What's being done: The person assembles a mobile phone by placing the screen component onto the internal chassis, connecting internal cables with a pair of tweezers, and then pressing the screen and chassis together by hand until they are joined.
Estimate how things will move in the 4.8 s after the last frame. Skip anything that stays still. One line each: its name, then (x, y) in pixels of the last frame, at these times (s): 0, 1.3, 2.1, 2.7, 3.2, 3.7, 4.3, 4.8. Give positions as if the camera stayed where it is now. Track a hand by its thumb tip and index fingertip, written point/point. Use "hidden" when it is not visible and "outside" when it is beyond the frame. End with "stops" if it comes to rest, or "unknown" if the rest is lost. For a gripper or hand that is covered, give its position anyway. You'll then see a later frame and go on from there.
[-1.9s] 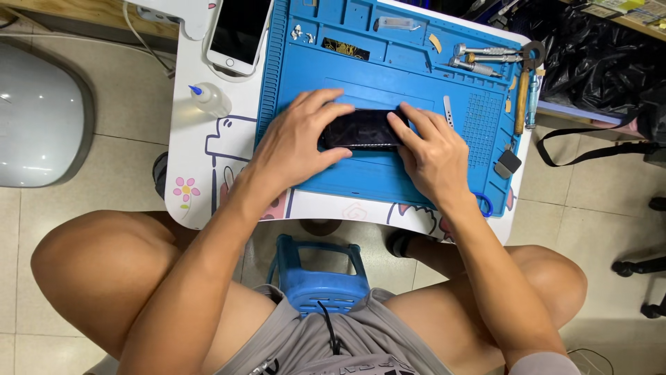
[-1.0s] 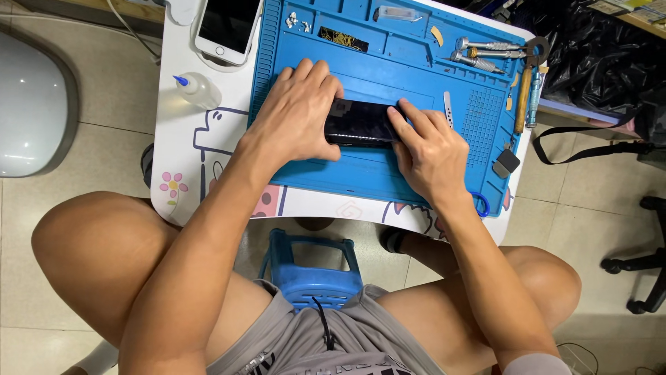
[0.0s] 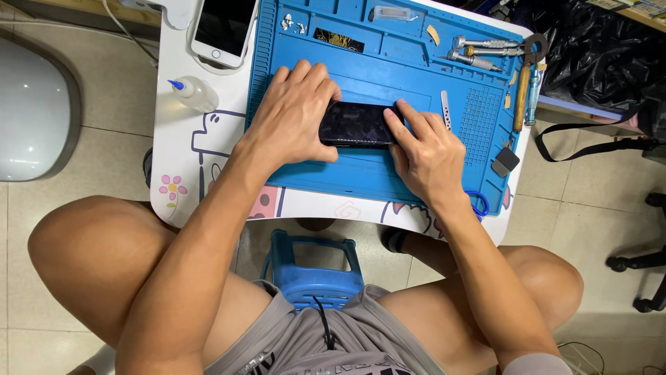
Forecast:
black smartphone: (362, 126) (363, 125) (359, 126) (357, 128) (381, 112) (363, 128) (355, 124) (353, 122)
left hand: (329, 147)/(332, 102) (333, 148)/(332, 104) (324, 148)/(325, 109) (322, 154)/(324, 103) (368, 146)/(364, 54) (355, 110)/(370, 76) (372, 112)/(360, 68) (360, 103)/(354, 69)
right hand: (397, 135)/(386, 112) (398, 138)/(385, 113) (390, 146)/(382, 117) (390, 152)/(388, 112) (387, 149)/(416, 102) (355, 173)/(385, 116) (352, 175)/(366, 129) (356, 174)/(363, 122)

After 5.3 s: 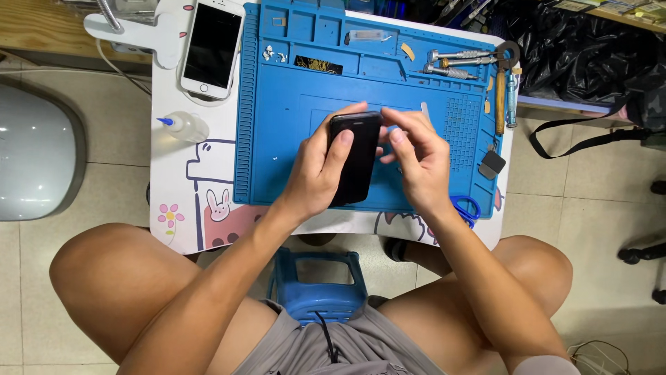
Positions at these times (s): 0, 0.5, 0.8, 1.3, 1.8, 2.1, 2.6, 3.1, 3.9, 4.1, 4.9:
black smartphone: (353, 158) (353, 163) (358, 169) (357, 176) (349, 174) (328, 147) (340, 146) (344, 145) (352, 151) stops
left hand: (348, 137)/(368, 107) (360, 142)/(370, 140) (371, 156)/(380, 154) (361, 145)/(390, 134) (338, 123)/(375, 122) (312, 110)/(324, 94) (342, 134)/(335, 91) (354, 144)/(337, 92) (366, 156)/(340, 97) (360, 148)/(340, 95) (358, 144)/(340, 95)
right hand: (394, 131)/(382, 109) (383, 149)/(372, 140) (383, 160)/(377, 159) (389, 139)/(382, 149) (377, 136)/(369, 134) (327, 193)/(343, 144) (344, 176)/(347, 133) (349, 176)/(347, 136) (364, 179)/(360, 139) stops

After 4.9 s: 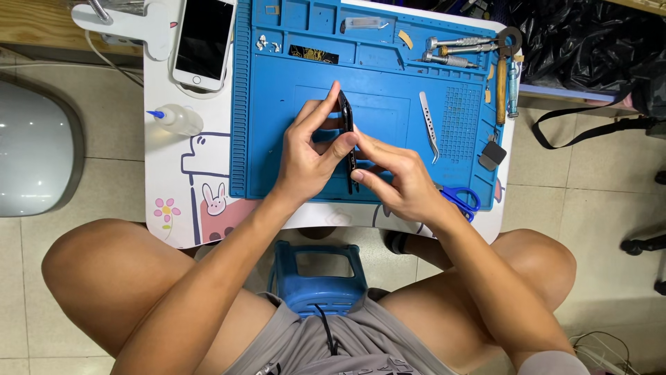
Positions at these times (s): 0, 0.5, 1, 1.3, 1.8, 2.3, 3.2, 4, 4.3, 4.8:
black smartphone: (349, 142) (350, 142) (354, 147) (361, 140) (356, 138) (356, 139) (350, 140) (362, 159) (369, 166) (370, 178)
left hand: (353, 135)/(335, 84) (351, 135)/(335, 87) (362, 151)/(348, 96) (371, 153)/(357, 89) (367, 156)/(350, 89) (346, 131)/(332, 84) (341, 129)/(326, 86) (370, 199)/(363, 117) (372, 201)/(374, 130) (368, 211)/(374, 154)
right hand: (359, 171)/(351, 131) (362, 170)/(356, 127) (361, 182)/(358, 137) (369, 173)/(367, 132) (367, 169)/(366, 132) (373, 163)/(366, 126) (370, 162)/(359, 129) (359, 196)/(372, 144) (362, 201)/(381, 140) (366, 208)/(379, 156)

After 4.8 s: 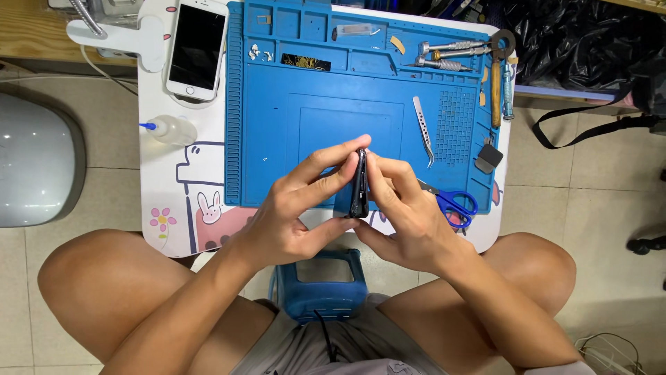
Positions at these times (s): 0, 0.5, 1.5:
black smartphone: (358, 184) (360, 187) (345, 198)
left hand: (356, 218)/(357, 161) (362, 215)/(362, 165) (347, 202)/(357, 190)
right hand: (357, 214)/(366, 162) (365, 214)/(362, 165) (358, 206)/(362, 191)

